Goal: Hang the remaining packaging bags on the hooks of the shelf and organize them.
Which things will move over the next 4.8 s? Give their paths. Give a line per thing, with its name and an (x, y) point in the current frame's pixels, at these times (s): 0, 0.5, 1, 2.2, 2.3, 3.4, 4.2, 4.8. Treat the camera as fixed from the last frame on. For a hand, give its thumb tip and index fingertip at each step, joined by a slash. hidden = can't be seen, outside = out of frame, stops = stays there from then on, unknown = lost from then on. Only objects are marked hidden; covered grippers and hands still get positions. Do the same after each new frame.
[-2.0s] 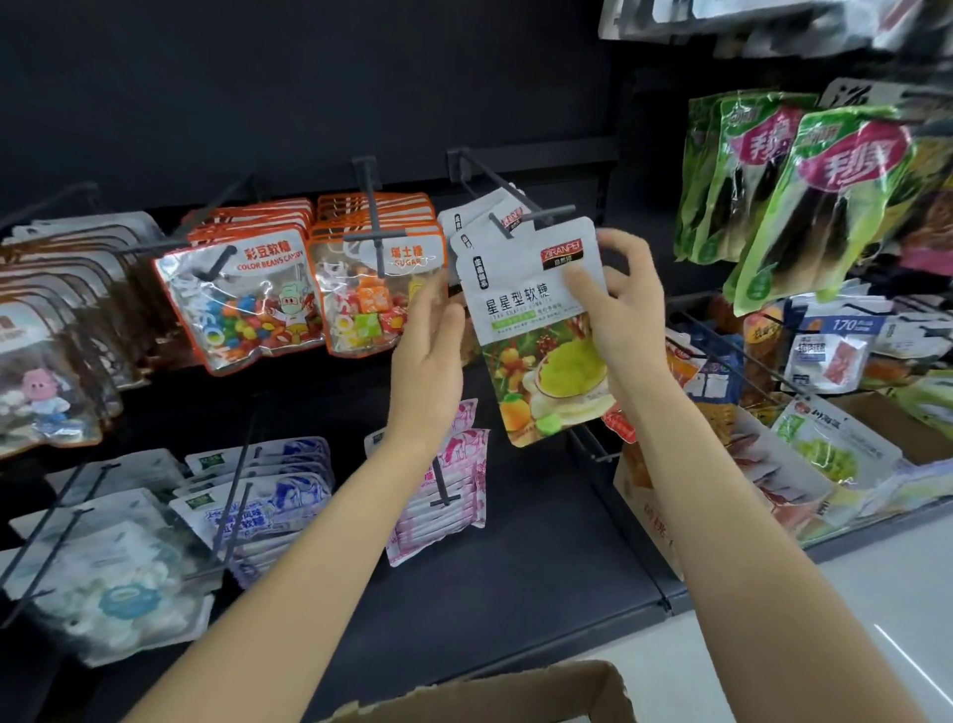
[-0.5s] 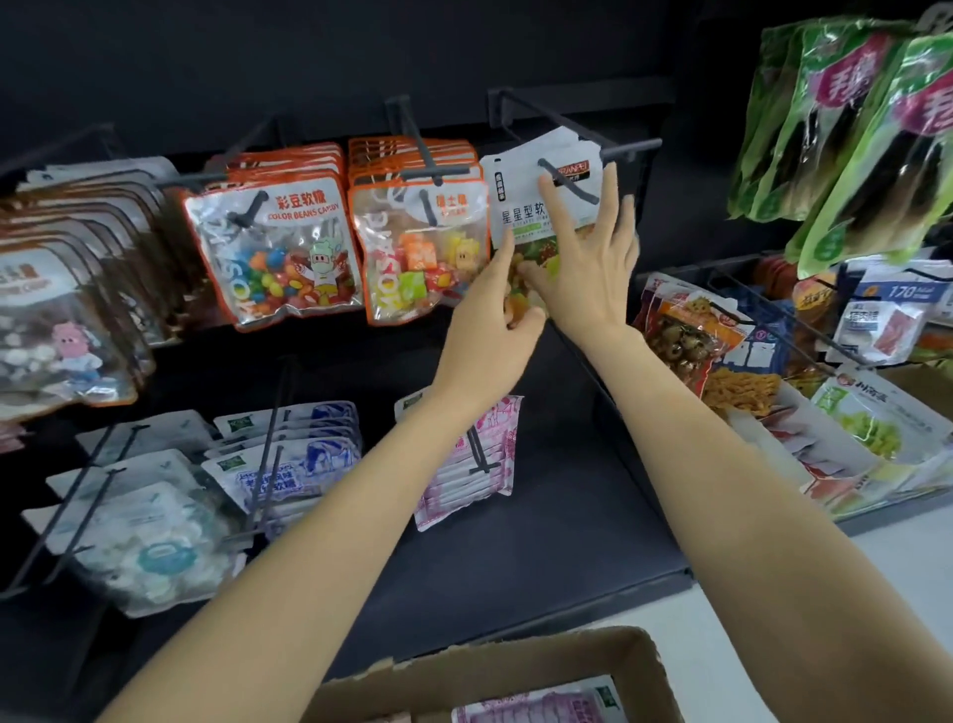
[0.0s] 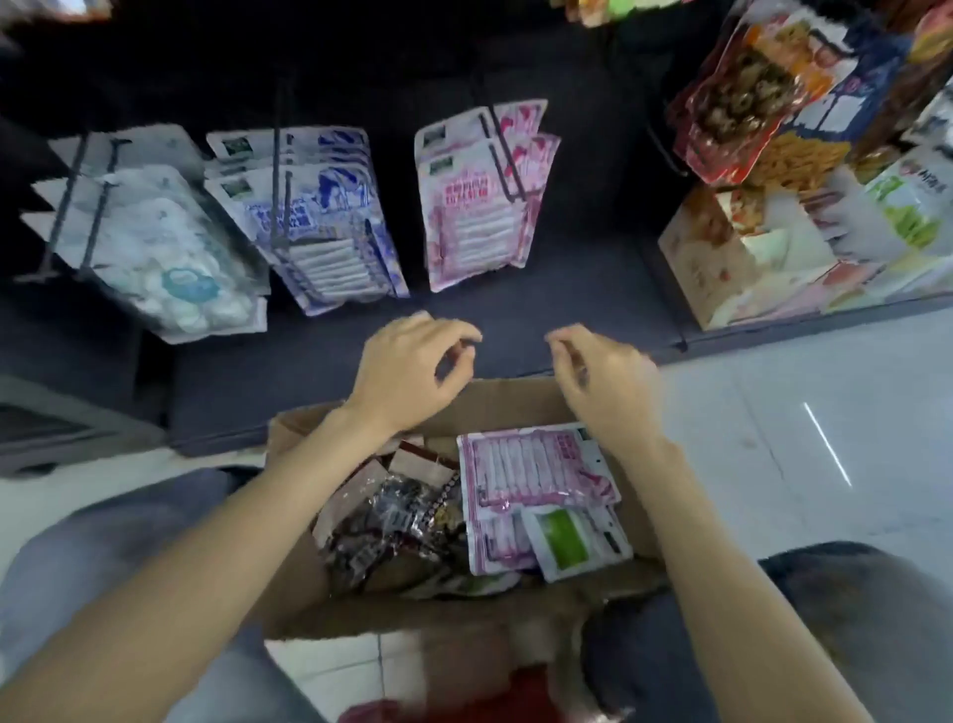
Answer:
white and green star gummy bag: (576, 540) (589, 537) (534, 490) (353, 501) (348, 497) outside outside outside
white and green star gummy bag: (469, 586) (469, 586) (469, 586) (450, 568) (457, 515) outside outside outside
left hand: (470, 343)/(478, 338) (448, 538)/(441, 526) (477, 499)/(466, 507) (342, 499)/(331, 477) (335, 487)/(325, 468) outside (548, 15)/outside outside
right hand: (559, 346)/(552, 340) (513, 565)/(546, 513) (563, 490)/(551, 471) (488, 545)/(480, 538) (500, 509)/(492, 495) outside outside outside

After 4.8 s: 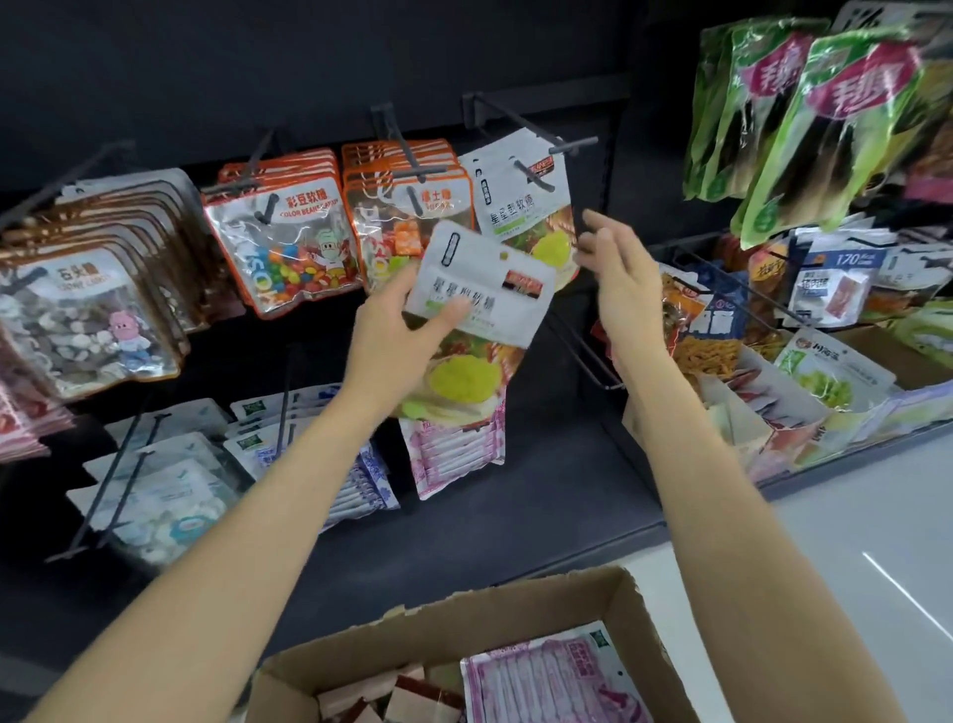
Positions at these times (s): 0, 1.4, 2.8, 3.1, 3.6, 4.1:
white and green star gummy bag: (475, 325) (519, 208) hidden hidden hidden (512, 311)
pink and white candy stick bag: (551, 681) (551, 681) (551, 688) (527, 685) (475, 673) (438, 502)
left hand: (466, 296)/(457, 268) (534, 273)/(517, 214) (351, 687)/(343, 622) (387, 666)/(386, 619) (414, 608)/(404, 574) (374, 510)/(359, 516)
right hand: (599, 233)/(588, 208) (542, 244)/(559, 185) outside/(574, 720) (517, 695)/(573, 641) outside/(553, 601) (490, 481)/(537, 464)

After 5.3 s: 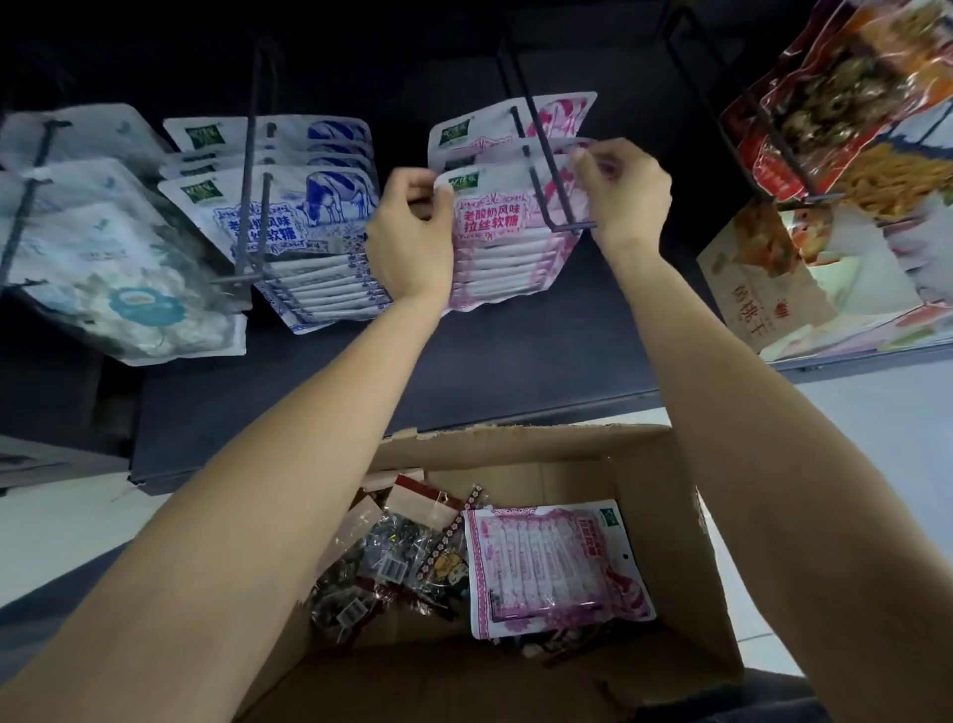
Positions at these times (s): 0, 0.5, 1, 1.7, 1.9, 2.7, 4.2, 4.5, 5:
pink and white candy stick bag: (506, 231) (518, 187) (518, 187) (518, 187) (518, 187) (518, 187) (518, 187) (518, 187) hidden
pink and white candy stick bag: (555, 568) (555, 568) (558, 561) (548, 526) (502, 555) (532, 482) (531, 307) (524, 289) (519, 243)
left hand: (442, 180)/(439, 183) (432, 443)/(432, 398) (381, 490)/(388, 435) (447, 532)/(442, 518) (406, 519)/(448, 537) (413, 633)/(403, 502) (490, 229)/(481, 274) (478, 202)/(467, 246) (442, 241)/(430, 223)
right hand: (577, 150)/(584, 154) (537, 497)/(537, 471) (479, 607)/(474, 532) (603, 551)/(591, 538) (604, 606)/(581, 597) (629, 512)/(639, 477) (627, 216)/(614, 222) (613, 192)/(602, 202) (609, 277)/(621, 256)

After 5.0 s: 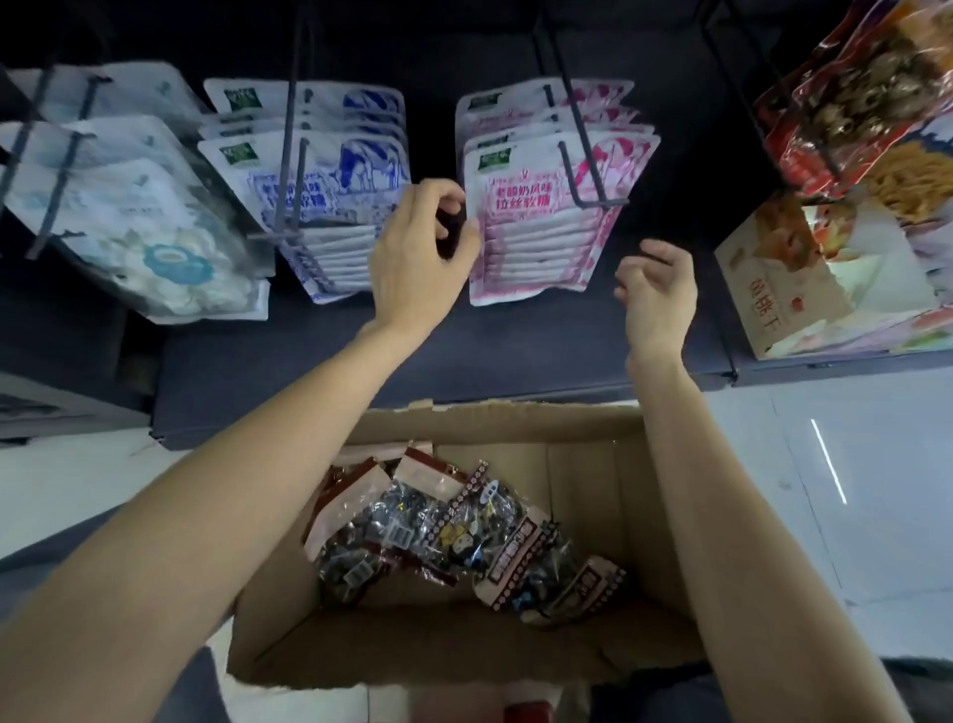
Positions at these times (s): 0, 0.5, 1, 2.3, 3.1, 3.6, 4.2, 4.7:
clear lollipop bag with red trim: (414, 507) (414, 507) (421, 524) (497, 496) (595, 485) (754, 419) (858, 276) (829, 237)
clear lollipop bag with red trim: (348, 534) (348, 534) (348, 534) (397, 551) (530, 469) (443, 550) (698, 342) (705, 292)
left hand: (471, 221)/(460, 204) (305, 458)/(311, 415) (293, 462)/(304, 416) (444, 494)/(429, 458) (534, 585)/(523, 543) (494, 507)/(478, 474) (748, 300)/(717, 301) (713, 237)/(703, 238)
right hand: (631, 266)/(644, 246) (458, 520)/(452, 473) (388, 513)/(346, 472) (545, 453)/(559, 404) (675, 459)/(646, 426) (796, 395)/(779, 374) (847, 247)/(845, 238) (833, 201)/(822, 210)

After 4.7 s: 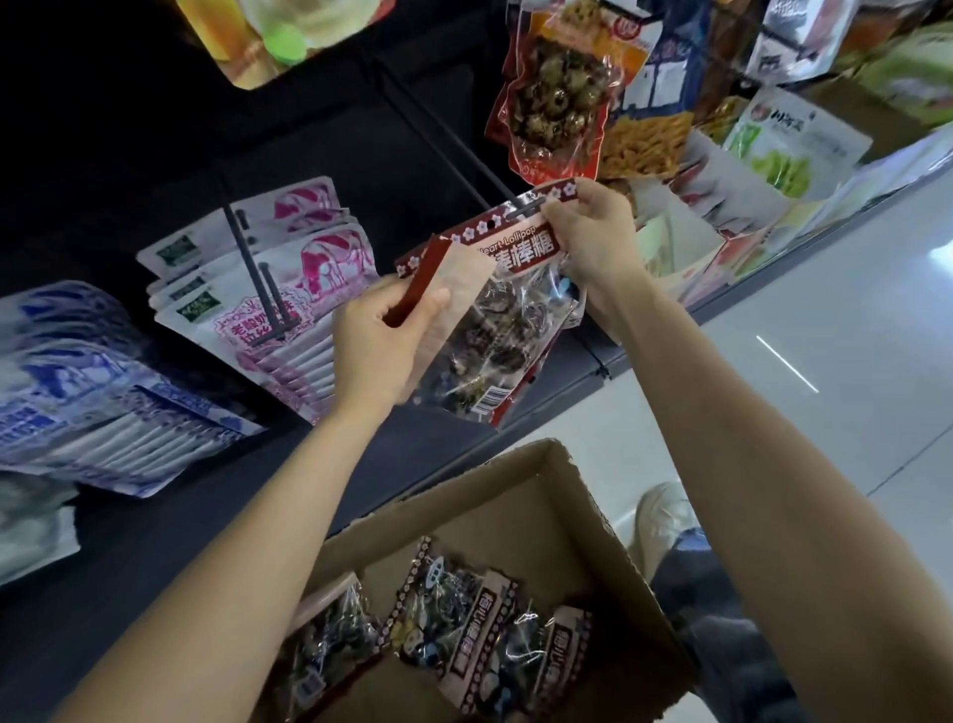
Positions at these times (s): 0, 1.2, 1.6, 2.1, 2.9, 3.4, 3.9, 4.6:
clear lollipop bag with red trim: (514, 261) (450, 223) (450, 223) (450, 223) hidden hidden hidden hidden
clear lollipop bag with red trim: (484, 331) (450, 355) (547, 415) (514, 276) (456, 184) (438, 224) stops
clear lollipop bag with red trim: (451, 614) (451, 614) (451, 614) (451, 614) (451, 614) (451, 614) (451, 614) (434, 595)
clear lollipop bag with red trim: (536, 659) (536, 659) (536, 659) (536, 659) (536, 659) (536, 659) (532, 669) (481, 653)
left hand: (442, 289)/(440, 290) (427, 302)/(423, 288) (488, 337)/(420, 295) (478, 223)/(477, 225) (393, 177)/(406, 142) (405, 545)/(409, 513) (411, 631)/(401, 590) (453, 608)/(462, 593)
right hand: (545, 205)/(539, 216) (503, 328)/(527, 270) (589, 369)/(578, 362) (549, 209)/(549, 209) (487, 139)/(499, 124) (510, 532)/(492, 504) (518, 620)/(538, 601) (480, 632)/(494, 602)

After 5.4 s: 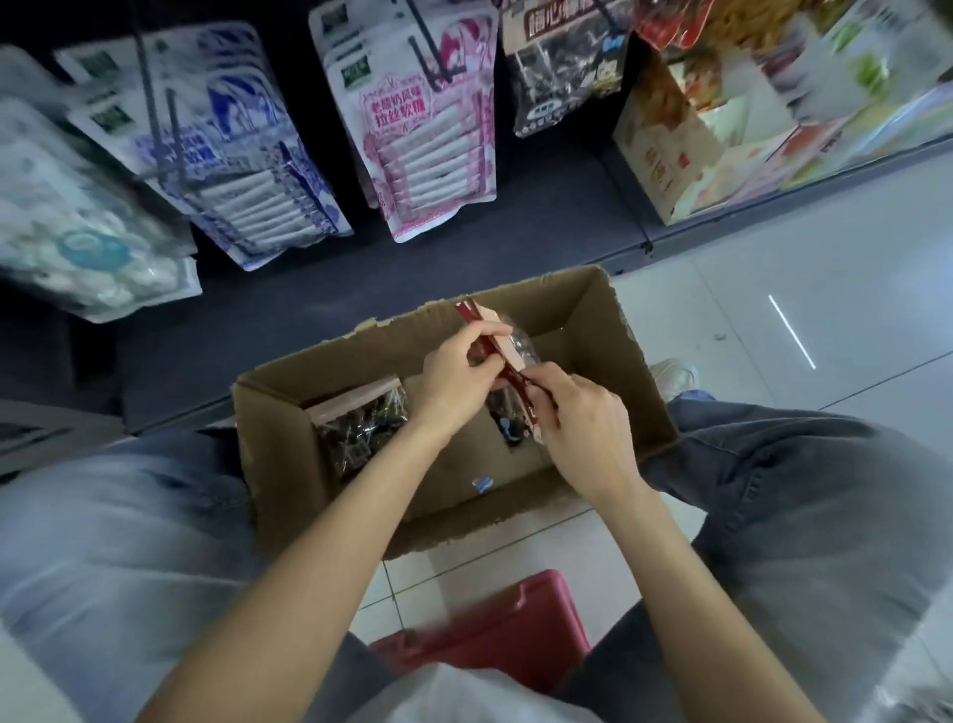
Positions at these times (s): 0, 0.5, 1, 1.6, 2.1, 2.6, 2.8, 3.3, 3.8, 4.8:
clear lollipop bag with red trim: (496, 358) (546, 343) (654, 160) (666, 65) (657, 58) (633, 51) (611, 19) outside outside hidden
clear lollipop bag with red trim: (517, 400) (549, 371) (622, 216) (620, 213) (629, 183) (616, 177) (632, 154) (644, 150) (611, 127) (567, 93)
left hand: (499, 353)/(514, 320) (543, 279)/(497, 190) (608, 99)/(594, 84) (607, 48)/(599, 65) (617, 7)/(596, 17) (600, 5)/(576, 13) outside outside/(593, 6) (574, 28)/(563, 43) (557, 123)/(577, 68)
right hand: (527, 384)/(523, 365) (604, 324)/(585, 302) (737, 86)/(779, 28) (711, 108)/(705, 112) (709, 90)/(694, 105) (689, 76)/(677, 92) (709, 65)/(693, 89) (720, 49)/(709, 78) (675, 12)/(670, 39) (653, 82)/(664, 70)

